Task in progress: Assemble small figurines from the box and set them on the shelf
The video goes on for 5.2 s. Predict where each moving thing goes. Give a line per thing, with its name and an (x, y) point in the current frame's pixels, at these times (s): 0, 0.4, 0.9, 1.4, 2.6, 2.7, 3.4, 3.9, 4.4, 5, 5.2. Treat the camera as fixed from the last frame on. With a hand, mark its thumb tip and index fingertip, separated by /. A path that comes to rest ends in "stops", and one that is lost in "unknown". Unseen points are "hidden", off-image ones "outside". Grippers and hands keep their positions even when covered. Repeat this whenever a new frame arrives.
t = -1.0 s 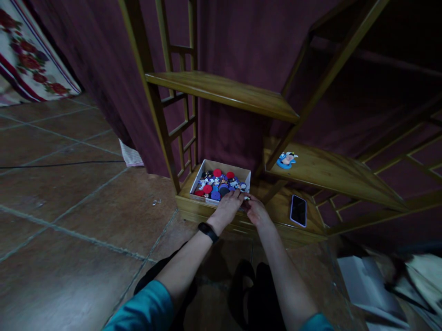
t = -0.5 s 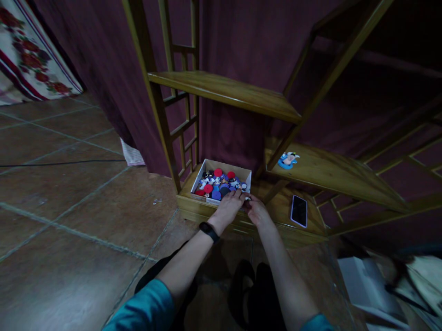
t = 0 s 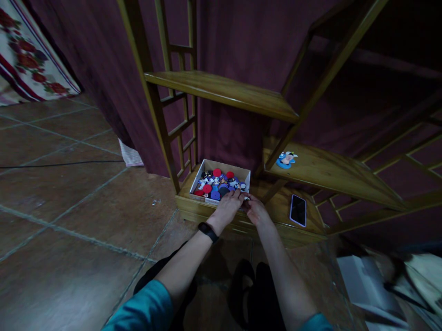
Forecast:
small cow figurine with blue base: (246, 200) (246, 199) (244, 197) (241, 195) (239, 192) stops
left hand: (236, 203)/(245, 196) (237, 203)/(246, 196) (236, 201)/(246, 194) (237, 200)/(240, 191) (238, 192)/(234, 191) (237, 192)/(234, 191) (235, 191)/(233, 192) (237, 190)/(234, 191) (235, 193)/(233, 191) stops
right hand: (245, 204)/(244, 194) (245, 204)/(244, 194) (245, 202)/(244, 193) (244, 197)/(245, 194) (244, 192)/(244, 191) (244, 192)/(244, 191) (244, 191)/(243, 191) (244, 191)/(244, 191) (243, 192)/(243, 191) stops

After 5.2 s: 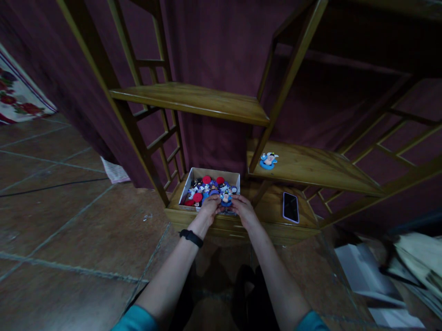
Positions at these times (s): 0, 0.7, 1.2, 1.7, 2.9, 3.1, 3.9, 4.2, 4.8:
small cow figurine with blue base: (226, 200) (226, 200) (225, 199) (226, 198) (227, 197) (228, 197) (230, 196) (230, 199) (237, 210)
left hand: (224, 200)/(222, 199) (224, 199)/(222, 198) (223, 197)/(222, 196) (223, 196)/(222, 197) (226, 200)/(223, 195) (225, 199)/(222, 196) (232, 203)/(228, 197) (231, 207)/(227, 199) (236, 218)/(232, 213)
right hand: (230, 199)/(231, 198) (230, 200)/(231, 198) (230, 199)/(231, 198) (231, 197)/(232, 197) (231, 200)/(232, 195) (231, 200)/(232, 197) (235, 202)/(235, 196) (236, 206)/(236, 199) (246, 220)/(242, 214)

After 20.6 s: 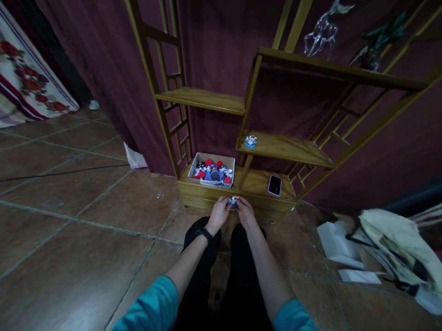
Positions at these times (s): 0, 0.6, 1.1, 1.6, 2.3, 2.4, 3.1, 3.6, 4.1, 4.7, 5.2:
left hand: (231, 205)/(235, 200) (232, 207)/(236, 200) (232, 207)/(236, 200) (232, 207)/(234, 199) (233, 206)/(233, 196) (235, 206)/(234, 196) (235, 206)/(233, 195) (235, 206)/(233, 194) (235, 206)/(234, 196) (234, 205)/(233, 197) (233, 204)/(230, 192)

